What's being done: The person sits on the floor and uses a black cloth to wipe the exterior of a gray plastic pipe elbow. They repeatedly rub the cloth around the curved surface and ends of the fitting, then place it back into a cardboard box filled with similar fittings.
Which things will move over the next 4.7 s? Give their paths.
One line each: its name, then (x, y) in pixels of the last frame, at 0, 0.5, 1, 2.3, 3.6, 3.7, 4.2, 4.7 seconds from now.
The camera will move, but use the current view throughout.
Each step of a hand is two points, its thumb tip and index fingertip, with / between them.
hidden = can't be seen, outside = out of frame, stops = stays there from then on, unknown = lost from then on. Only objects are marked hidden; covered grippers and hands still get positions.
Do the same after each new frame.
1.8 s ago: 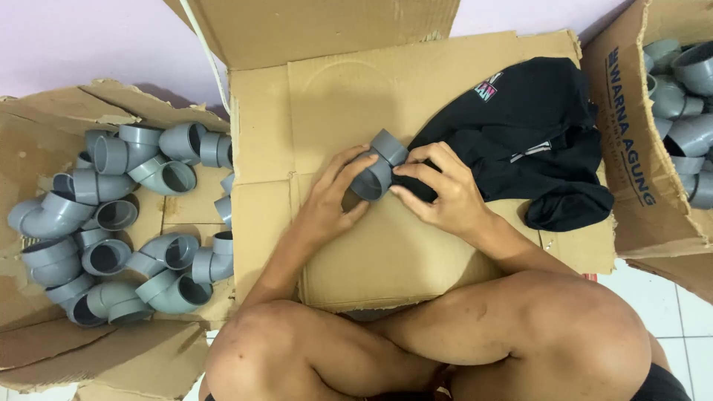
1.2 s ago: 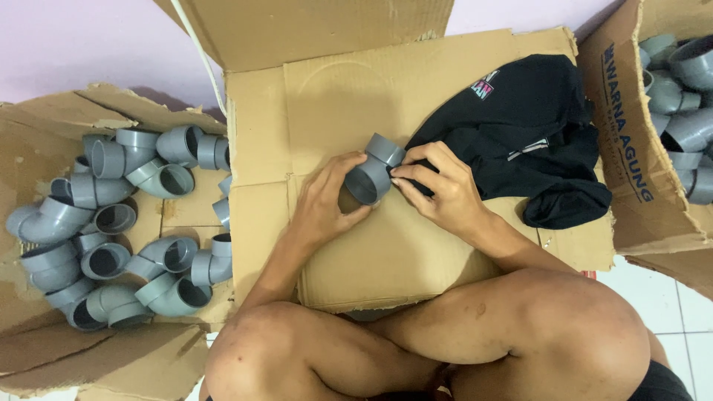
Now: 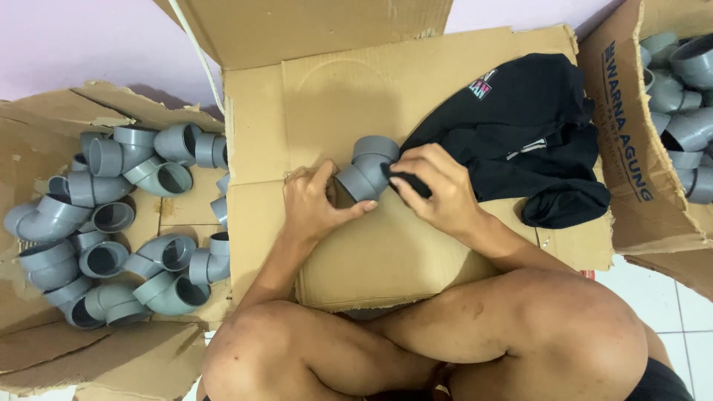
left hand: (375, 205)/(337, 178) (372, 190)/(342, 185) (362, 183)/(336, 200) (369, 197)/(354, 149) (373, 201)/(352, 150) (378, 201)/(352, 149) (375, 201)/(337, 164) (332, 166)/(336, 172)
right hand: (394, 176)/(391, 171) (389, 180)/(385, 177) (383, 192)/(382, 189) (400, 160)/(399, 154) (379, 199)/(374, 197) (380, 191)/(374, 187) (376, 200)/(373, 199) (370, 208)/(375, 206)

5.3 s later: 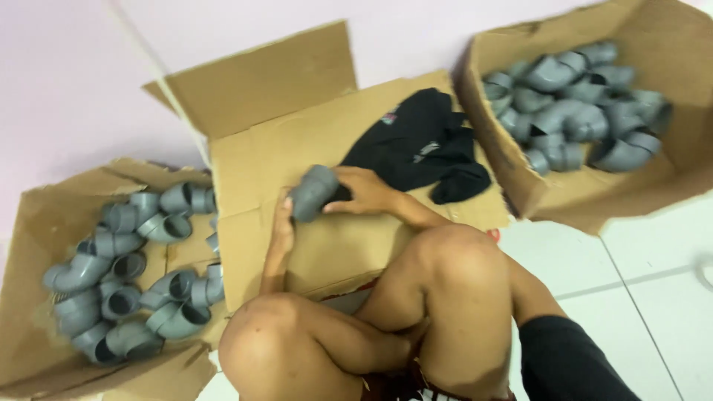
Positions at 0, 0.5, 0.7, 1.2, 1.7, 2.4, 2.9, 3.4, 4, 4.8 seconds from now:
gray plastic pipe elbow: (313, 192) (353, 141) (437, 95) (545, 84) (538, 82) hidden hidden hidden hidden hidden
gray plastic pipe elbow: (213, 235) hidden hidden hidden hidden hidden hidden hidden (215, 235) (229, 199)
left hand: (293, 195)/(307, 187) (330, 141)/(324, 135) (413, 98)/(400, 89) (556, 94)/(518, 82) (545, 83)/(516, 71) (495, 92)/(481, 92) (195, 163)/(204, 175) (183, 227)/(189, 234) (179, 215)/(193, 237) (199, 190)/(200, 192)
right hand: (322, 211)/(319, 179) (375, 148)/(385, 150) (453, 94)/(453, 97) (566, 86)/(568, 96) (558, 80)/(571, 81) (547, 62)/(542, 63) (303, 119)/(306, 115) (200, 225)/(203, 209) (192, 211)/(208, 212) (285, 211)/(270, 188)

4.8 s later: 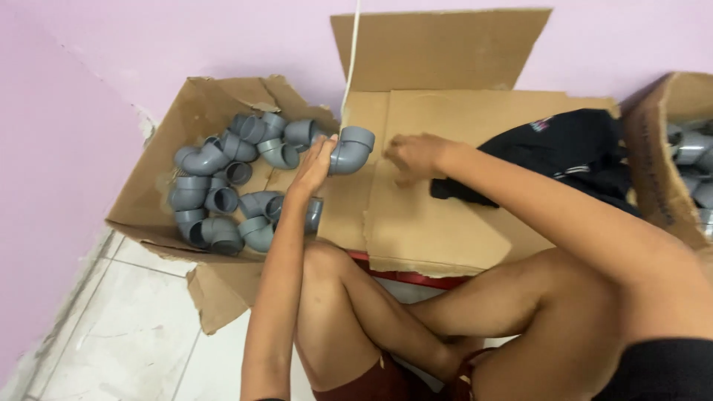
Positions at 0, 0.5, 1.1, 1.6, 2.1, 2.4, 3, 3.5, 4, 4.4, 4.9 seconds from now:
gray plastic pipe elbow: (351, 151) (399, 146) (439, 155) (468, 150) (462, 141) (447, 148) (441, 144) (445, 142) (440, 149) stops
black cloth with logo: (551, 158) (566, 157) (564, 153) (571, 162) (568, 162) (572, 159) (569, 139) (569, 142) (566, 135) (569, 137) (571, 139)
left hand: (337, 132)/(325, 137) (396, 119)/(383, 133) (460, 167)/(436, 128) (482, 179)/(469, 124) (473, 126)/(463, 116) (429, 120)/(437, 131) (420, 119)/(438, 137) (426, 126)/(440, 137) (421, 124)/(440, 146) (409, 125)/(427, 130) (418, 152)/(436, 127)
right hand: (396, 183)/(387, 157) (469, 152)/(464, 148) (489, 145)/(481, 131) (493, 147)/(493, 123) (490, 129)/(506, 113) (489, 116)/(503, 115) (458, 140)/(456, 135) (463, 139)/(462, 134) (454, 147)/(449, 145) (458, 148)/(447, 145) (462, 144)/(456, 130)

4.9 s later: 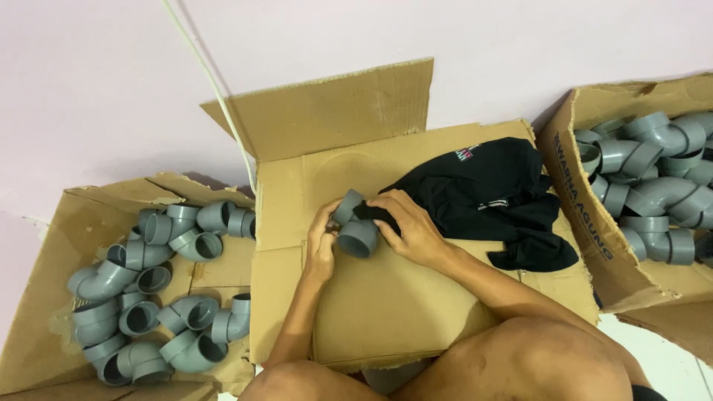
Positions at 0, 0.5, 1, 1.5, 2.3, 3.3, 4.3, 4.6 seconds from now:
left hand: (334, 234)/(348, 201) (350, 237)/(344, 204) (348, 231)/(340, 202) (351, 236)/(348, 206) stops
right hand: (376, 219)/(365, 206) (374, 227)/(364, 220) (366, 241)/(360, 228) (363, 245)/(357, 240) (373, 230)/(367, 221) (373, 235)/(362, 233) (380, 234)/(361, 232) (381, 231)/(363, 233)

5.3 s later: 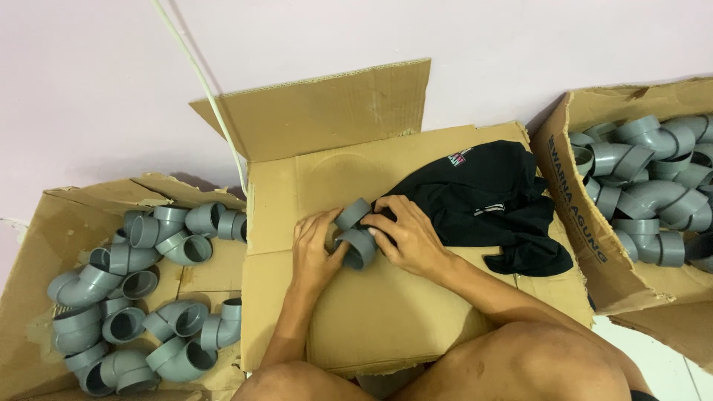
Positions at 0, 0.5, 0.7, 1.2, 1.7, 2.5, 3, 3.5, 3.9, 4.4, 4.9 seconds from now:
gray plastic pipe elbow: (354, 233) (351, 234) (350, 233) (346, 227) (347, 224) (343, 226) (342, 229) (337, 236) (342, 237) (350, 239) (350, 236)
left hand: (344, 240)/(340, 211) (339, 238)/(337, 215) (338, 237)/(336, 213) (333, 232)/(334, 208) (334, 232)/(331, 206) (333, 233)/(328, 209) (331, 236)/(325, 215) (335, 247)/(322, 216) (329, 244)/(330, 213) (343, 236)/(341, 228) (342, 239)/(344, 207)
right hand: (373, 228)/(365, 224) (370, 232)/(361, 227) (367, 235)/(357, 228) (362, 237)/(352, 228) (360, 235)/(353, 226) (364, 229)/(360, 219) (367, 226)/(364, 217) (362, 233)/(357, 227) (361, 233)/(355, 228) (364, 234)/(360, 230) (357, 244)/(355, 236)

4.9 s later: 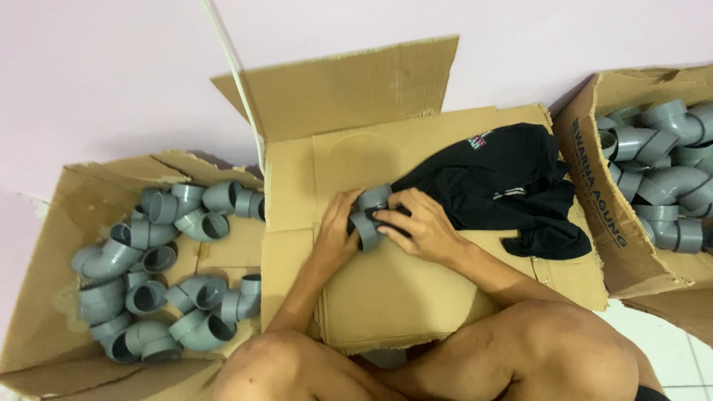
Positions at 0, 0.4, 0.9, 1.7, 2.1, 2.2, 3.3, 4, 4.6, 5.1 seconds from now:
left hand: (362, 220)/(365, 188) (362, 220)/(366, 191) (362, 222)/(369, 190) (361, 220)/(358, 190) (355, 217)/(351, 196) (355, 217)/(350, 201) (354, 218)/(347, 197) (350, 220)/(343, 210) (362, 221)/(360, 195) (365, 229)/(362, 197)
right hand: (379, 224)/(376, 217) (386, 212)/(379, 210) (392, 205)/(386, 203) (380, 226)/(376, 223) (380, 229)/(378, 229) (378, 231)/(378, 231) (380, 232)/(378, 230) (391, 207)/(389, 204) (385, 215)/(385, 213) (385, 210)/(390, 206)

